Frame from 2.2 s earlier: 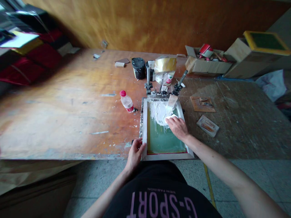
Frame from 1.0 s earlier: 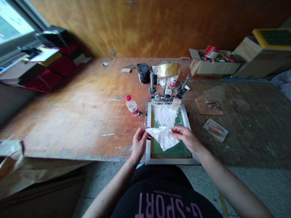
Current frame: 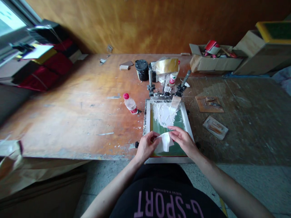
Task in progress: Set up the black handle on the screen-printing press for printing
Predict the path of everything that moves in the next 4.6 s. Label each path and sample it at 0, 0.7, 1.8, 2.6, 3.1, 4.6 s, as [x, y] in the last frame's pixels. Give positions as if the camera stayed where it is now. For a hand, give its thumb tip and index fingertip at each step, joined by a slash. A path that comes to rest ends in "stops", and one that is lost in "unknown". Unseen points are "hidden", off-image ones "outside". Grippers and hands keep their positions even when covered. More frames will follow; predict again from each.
white wiping tissue: [164, 142] [166, 136] [160, 144] [162, 122] [161, 134] [163, 135]
left hand: [161, 139]/[160, 140] [149, 145]/[147, 140] [150, 146]/[149, 142] [150, 146]/[148, 142] [150, 146]/[148, 142] [155, 140]/[156, 137]
right hand: [168, 136]/[164, 129] [166, 138]/[162, 141] [159, 146]/[158, 149] [161, 123]/[159, 126] [162, 134]/[161, 135] [162, 133]/[163, 133]

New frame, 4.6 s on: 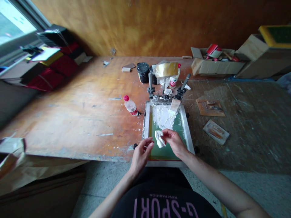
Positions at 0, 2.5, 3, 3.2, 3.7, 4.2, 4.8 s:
white rag with a frayed tail: hidden [185, 87] [195, 104] [201, 118] [186, 144] [184, 148] [232, 176]
clear plastic bottle with red cap: [130, 106] [130, 106] [130, 106] [130, 106] [129, 107] [142, 131] [145, 136]
right hand: [159, 137]/[160, 136] [185, 88]/[185, 88] [195, 100]/[196, 102] [201, 114]/[203, 114] [188, 143]/[192, 146] [186, 147]/[187, 147] [241, 167]/[231, 167]

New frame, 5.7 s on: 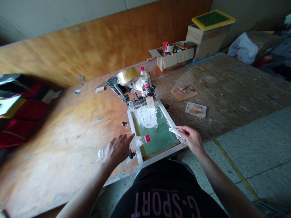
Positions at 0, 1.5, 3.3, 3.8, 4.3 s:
white rag with a frayed tail: [179, 134] [147, 133] [161, 125] [165, 119] [170, 114]
clear plastic bottle with red cap: [130, 145] [124, 139] hidden [111, 105] [119, 102]
left hand: [128, 146]/[133, 135] [125, 144]/[122, 133] unknown
right hand: [177, 131]/[176, 128] [148, 136]/[148, 138] [158, 125]/[159, 123] [164, 121]/[167, 119] [170, 117]/[172, 115]

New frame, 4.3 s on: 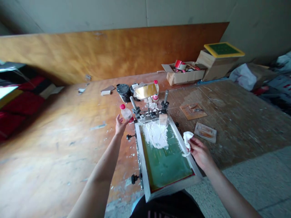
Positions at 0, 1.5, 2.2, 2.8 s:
printing screen frame with green mesh: [165, 153] [165, 153] [168, 152] [166, 135]
brown wooden jig board: [193, 111] [193, 111] [208, 127] [169, 187]
left hand: [129, 119]/[120, 115] [141, 178]/[138, 175] [138, 176]/[139, 169] [120, 161]/[131, 151]
right hand: [188, 144]/[189, 140] [195, 112]/[193, 110] [213, 128]/[211, 124] [174, 181]/[171, 177]

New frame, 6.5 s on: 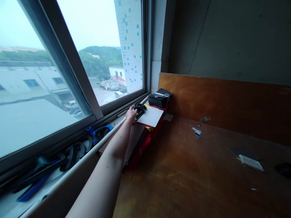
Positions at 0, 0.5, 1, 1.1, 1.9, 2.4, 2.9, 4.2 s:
black handle: [137, 110] [139, 109] outside hidden hidden hidden hidden hidden
left hand: [137, 110]/[134, 106] [140, 106]/[140, 104] outside unknown

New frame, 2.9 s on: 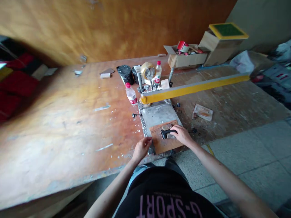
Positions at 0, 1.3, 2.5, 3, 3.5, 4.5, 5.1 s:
printing screen frame with green mesh: [186, 91] [186, 91] [176, 101] [176, 116] [173, 124] [168, 124] [168, 124]
brown wooden jig board: [165, 137] [169, 137] [184, 143] [184, 143] hidden hidden hidden
small wooden squeegee: [165, 84] [165, 84] [165, 84] [165, 84] [165, 84] [172, 101] [174, 103]
left hand: [151, 141]/[152, 141] [160, 149]/[158, 142] [137, 113]/[148, 110] [145, 128]/[150, 126] [157, 137]/[154, 140] stops

